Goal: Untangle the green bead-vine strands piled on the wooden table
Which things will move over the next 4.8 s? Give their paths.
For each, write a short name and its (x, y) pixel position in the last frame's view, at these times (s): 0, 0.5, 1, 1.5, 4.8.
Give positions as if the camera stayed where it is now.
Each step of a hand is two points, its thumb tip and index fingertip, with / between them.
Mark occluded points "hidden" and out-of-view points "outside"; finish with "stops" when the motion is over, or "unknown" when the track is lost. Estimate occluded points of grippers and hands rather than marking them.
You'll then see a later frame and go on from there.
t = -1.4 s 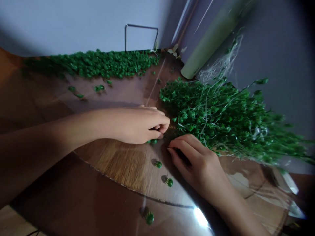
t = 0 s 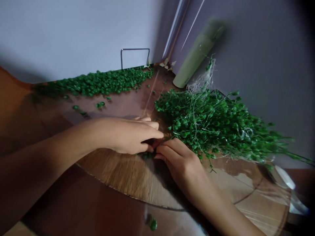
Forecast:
left hand: (151, 146)/(151, 148) (152, 146)/(149, 150) (156, 143)/(154, 147) (159, 144)/(156, 148) unknown
right hand: (159, 156)/(154, 158) (163, 162)/(158, 167) (170, 155)/(162, 154) (163, 155)/(158, 158) (159, 170)/(153, 166)

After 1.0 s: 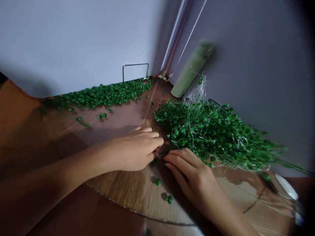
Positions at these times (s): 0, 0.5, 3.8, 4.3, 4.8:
right hand: (170, 165)/(161, 164) (163, 165)/(158, 168) (159, 180)/(153, 176) (155, 175)/(150, 174) (160, 168)/(149, 173)

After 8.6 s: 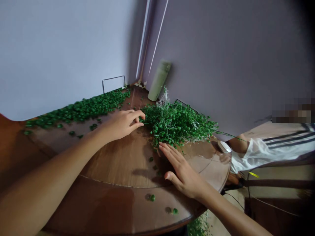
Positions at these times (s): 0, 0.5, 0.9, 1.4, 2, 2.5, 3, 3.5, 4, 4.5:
short thin green stem: (144, 121) (144, 122) (144, 122) (144, 123) (144, 123) (144, 124) (144, 122) (133, 99) (100, 69) (108, 71)
left hand: (142, 123)/(144, 120) (142, 124)/(145, 121) (143, 124)/(145, 121) (143, 125)/(144, 121) (143, 125)/(145, 122) (143, 125)/(145, 122) (143, 125)/(145, 121) (131, 102)/(134, 95) (95, 73)/(94, 66) (106, 78)/(105, 69)
right hand: (163, 179)/(159, 147) (167, 186)/(157, 160) (170, 183)/(162, 158) (173, 149)/(168, 141) (157, 171)/(151, 152) (157, 192)/(148, 168) outside/(165, 176) (131, 197)/(133, 153) (82, 133)/(87, 115) (89, 130)/(86, 120)

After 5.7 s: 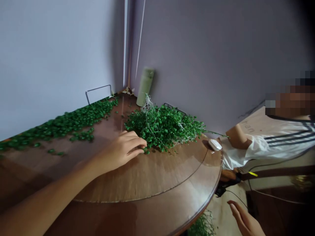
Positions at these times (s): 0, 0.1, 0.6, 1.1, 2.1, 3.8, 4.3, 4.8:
tangled pile of green bead vines: (163, 127) (163, 127) (163, 127) (163, 127) (169, 125) (160, 129) (160, 127) (157, 123)
branching green bead-vine sprig: hidden hidden hidden hidden hidden hidden (194, 122) (200, 119)
left hand: (143, 148)/(145, 148) (144, 150)/(148, 148) (142, 153)/(145, 150) (138, 146)/(139, 140) (126, 126)/(127, 121) (125, 134)/(128, 126) (172, 155)/(181, 145) (162, 146)/(171, 137)
right hand: (234, 204)/(232, 206) (240, 197)/(235, 200) (153, 145)/(151, 129) (174, 119)/(172, 124) (159, 157)/(156, 157) (181, 123)/(178, 120) (204, 111)/(198, 115) (221, 115)/(217, 120)

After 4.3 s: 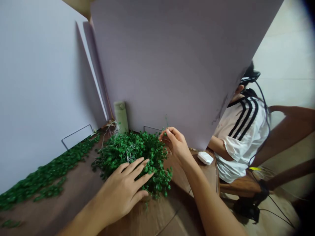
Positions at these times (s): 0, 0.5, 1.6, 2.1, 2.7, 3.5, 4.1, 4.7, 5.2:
tangled pile of green bead vines: (134, 157) (134, 152) (134, 139) (129, 145) (128, 147) (134, 148) stops
branching green bead-vine sprig: (161, 144) (162, 141) (139, 101) (140, 40) (138, 84) (106, 177) outside outside outside
left hand: (146, 191)/(154, 174) (140, 179)/(147, 166) (140, 179)/(144, 168) (137, 180)/(145, 169) (128, 177)/(130, 177) (78, 145)/(85, 149) outside outside/(82, 220) outside
right hand: (166, 130)/(164, 135) (178, 132)/(178, 137) (138, 63)/(139, 65) outside (107, 13)/(130, 39) (110, 158)/(117, 152) outside outside (89, 231)/(88, 230)

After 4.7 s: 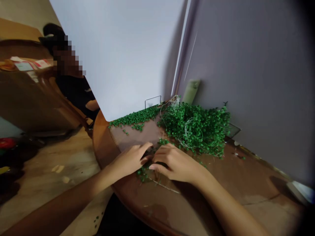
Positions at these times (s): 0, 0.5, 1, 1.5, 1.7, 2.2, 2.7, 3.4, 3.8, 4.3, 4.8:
branching green bead-vine sprig: (149, 164) (160, 165) (160, 163) stops
left hand: (149, 155)/(152, 150) (149, 165)/(146, 168) (147, 168)/(146, 173) (129, 174)/(129, 182) (122, 154)/(124, 156) (151, 159)/(148, 161) (151, 163)/(153, 164) (131, 173)/(138, 176) (141, 140)/(141, 141) (152, 161)/(155, 164) (138, 171)/(143, 169)
right hand: (151, 169)/(154, 168) (156, 157)/(155, 156) (155, 154)/(159, 155) (156, 152)/(160, 154) (155, 151)/(159, 153) (155, 152)/(159, 153) (157, 145)/(160, 148) (158, 145)/(161, 147) stops

